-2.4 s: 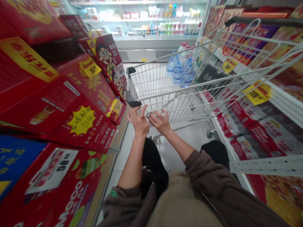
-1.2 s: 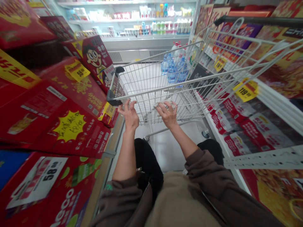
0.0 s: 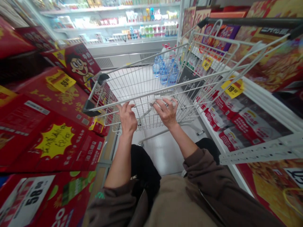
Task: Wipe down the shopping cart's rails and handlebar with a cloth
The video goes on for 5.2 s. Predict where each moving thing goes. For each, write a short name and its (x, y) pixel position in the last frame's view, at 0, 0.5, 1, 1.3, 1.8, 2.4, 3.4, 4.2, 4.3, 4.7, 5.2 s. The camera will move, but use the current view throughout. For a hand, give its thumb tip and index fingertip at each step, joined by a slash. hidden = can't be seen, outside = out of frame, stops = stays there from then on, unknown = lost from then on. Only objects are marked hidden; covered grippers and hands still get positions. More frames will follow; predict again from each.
metal wire shopping cart: (157, 88) (155, 89) (151, 90) (151, 90) (149, 90) (151, 88) (157, 87) (163, 87) stops
small white cloth: (162, 101) (165, 104) (165, 110) (174, 104) (177, 100) (179, 111) (189, 102) (191, 110) (197, 109) (204, 105) (203, 108)
left hand: (128, 111)/(136, 106) (149, 106)/(151, 101) (145, 108)/(151, 105) (138, 112)/(145, 108) (161, 104)/(160, 98) (152, 100)/(158, 102) (168, 94)/(170, 94) (181, 100)/(177, 90) (181, 101)/(178, 90) (184, 100)/(179, 89) (167, 110)/(162, 101)
right hand: (156, 110)/(152, 108) (160, 112)/(157, 111) (160, 114)/(158, 114) (168, 111)/(165, 110) (171, 108)/(167, 107) (174, 113)/(171, 112) (188, 106)/(183, 103) (194, 109)/(193, 104) (197, 109)/(197, 104) (202, 107)/(202, 102) (201, 110)/(202, 105)

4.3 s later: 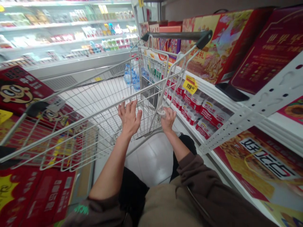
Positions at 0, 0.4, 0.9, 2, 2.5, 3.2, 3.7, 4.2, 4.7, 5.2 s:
metal wire shopping cart: (117, 101) (119, 100) (119, 100) (119, 101) (120, 100) (123, 102) (124, 101) (125, 101) (126, 101) (128, 99)
small white cloth: (163, 112) (168, 107) (169, 110) (156, 116) (160, 120) (155, 123) (153, 120) (148, 120) (129, 133) (127, 132)
left hand: (140, 110)/(137, 100) (142, 109)/(137, 99) (129, 123)/(123, 114) (126, 128)/(125, 129) (127, 128)/(127, 128) (127, 130)/(127, 125) (129, 130)/(129, 124) (128, 136)/(129, 128) (120, 141)/(121, 132) (80, 155)/(72, 154)
right hand: (164, 112)/(162, 107) (167, 110)/(166, 105) (167, 112)/(167, 107) (156, 118)/(154, 116) (160, 120)/(157, 118) (155, 123)/(152, 119) (152, 121)/(150, 117) (145, 123)/(142, 121) (134, 128)/(131, 127) (129, 132)/(124, 131)

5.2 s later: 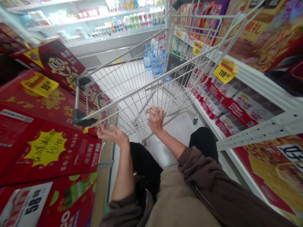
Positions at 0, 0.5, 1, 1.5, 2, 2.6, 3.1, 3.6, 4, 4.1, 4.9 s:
small white cloth: (150, 113) (148, 115) (151, 113) (154, 110) (149, 117) (136, 125) (136, 127) (136, 127) (150, 120) (150, 120) (167, 105)
left hand: (112, 126)/(104, 124) (117, 128)/(115, 124) (125, 129)/(124, 126) (122, 132)/(119, 129) (117, 140)/(117, 132) (122, 137)/(125, 129) (113, 143)/(125, 129) (128, 136)/(129, 124) (135, 125)/(136, 117) (135, 125)/(137, 117) (138, 125)/(138, 116)
right hand: (152, 113)/(148, 111) (149, 115)/(145, 113) (151, 114)/(148, 112) (155, 111)/(153, 109) (147, 118)/(144, 117) (132, 131)/(128, 129) (133, 134)/(129, 134) (139, 131)/(137, 131) (147, 123)/(145, 123) (149, 123)/(145, 123) (166, 109)/(163, 104)

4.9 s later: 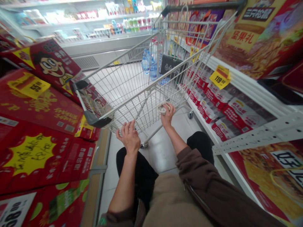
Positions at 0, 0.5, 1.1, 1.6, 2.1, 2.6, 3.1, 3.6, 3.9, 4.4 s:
metal wire shopping cart: (150, 85) (149, 85) (138, 85) (138, 84) (140, 85) (139, 84) (141, 85) (146, 86) (148, 84) (150, 83)
small white cloth: (163, 110) (159, 110) (137, 98) (152, 95) (170, 94) (174, 105) (177, 107) (204, 112) (144, 115) (140, 115)
left hand: (133, 130)/(133, 121) (133, 130)/(134, 121) (76, 116)/(99, 115) (103, 119)/(115, 127) (147, 122)/(147, 127) (144, 115)/(138, 117) (159, 111)/(151, 112) (117, 102)/(121, 109) (113, 102)/(122, 111) (124, 108)/(135, 112)
right hand: (163, 113)/(160, 108) (157, 114)/(158, 108) (145, 96)/(135, 87) (154, 97)/(145, 91) (172, 97)/(162, 93) (177, 105)/(166, 103) (183, 111)/(171, 108) (182, 105)/(179, 101) (149, 111)/(144, 101) (146, 113)/(142, 96)

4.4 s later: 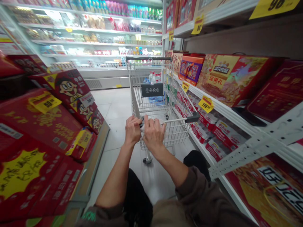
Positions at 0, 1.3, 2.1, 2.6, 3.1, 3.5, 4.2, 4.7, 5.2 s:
metal wire shopping cart: (156, 106) (162, 105) (162, 105) (165, 105) (164, 103) (165, 103) (164, 104) (162, 105) (164, 102)
small white cloth: (146, 131) (169, 130) (176, 126) (185, 127) (180, 125) (174, 124) (165, 128) (165, 130) (173, 127)
left hand: (137, 124)/(142, 128) (168, 118)/(166, 122) (159, 119)/(162, 121) (171, 122)/(173, 118) (143, 119)/(149, 117) (141, 119)/(152, 116) (138, 124)/(150, 118) (143, 134)/(147, 125) (150, 128)/(154, 122)
right hand: (151, 129)/(149, 115) (157, 131)/(155, 128) (173, 128)/(172, 126) (185, 126)/(183, 125) (181, 124)/(179, 122) (172, 123)/(170, 121) (163, 127)/(162, 126) (164, 128)/(162, 127) (172, 127)/(171, 125)

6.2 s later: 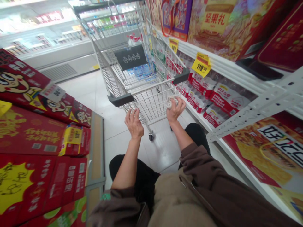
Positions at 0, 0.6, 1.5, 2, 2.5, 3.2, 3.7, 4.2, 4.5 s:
metal wire shopping cart: (136, 73) (135, 73) (135, 70) (133, 67) (129, 66) (130, 67) stops
small white cloth: (170, 103) (159, 111) (171, 101) (168, 96) (166, 100) (167, 98) (164, 99) (155, 100) (155, 107)
left hand: (137, 120)/(138, 110) (145, 123)/(140, 112) (144, 111)/(144, 103) (143, 104)/(144, 100) (139, 102)/(143, 101) (141, 104)/(144, 99) (136, 107)/(140, 103) (132, 106)/(137, 104) (131, 108)/(138, 104)
right hand: (169, 104)/(168, 102) (161, 109)/(159, 107) (172, 104)/(169, 100) (170, 99)/(167, 95) (167, 101)/(163, 100) (167, 100)/(164, 97) (164, 100)/(162, 96) (157, 103)/(154, 99) (156, 108)/(151, 105)

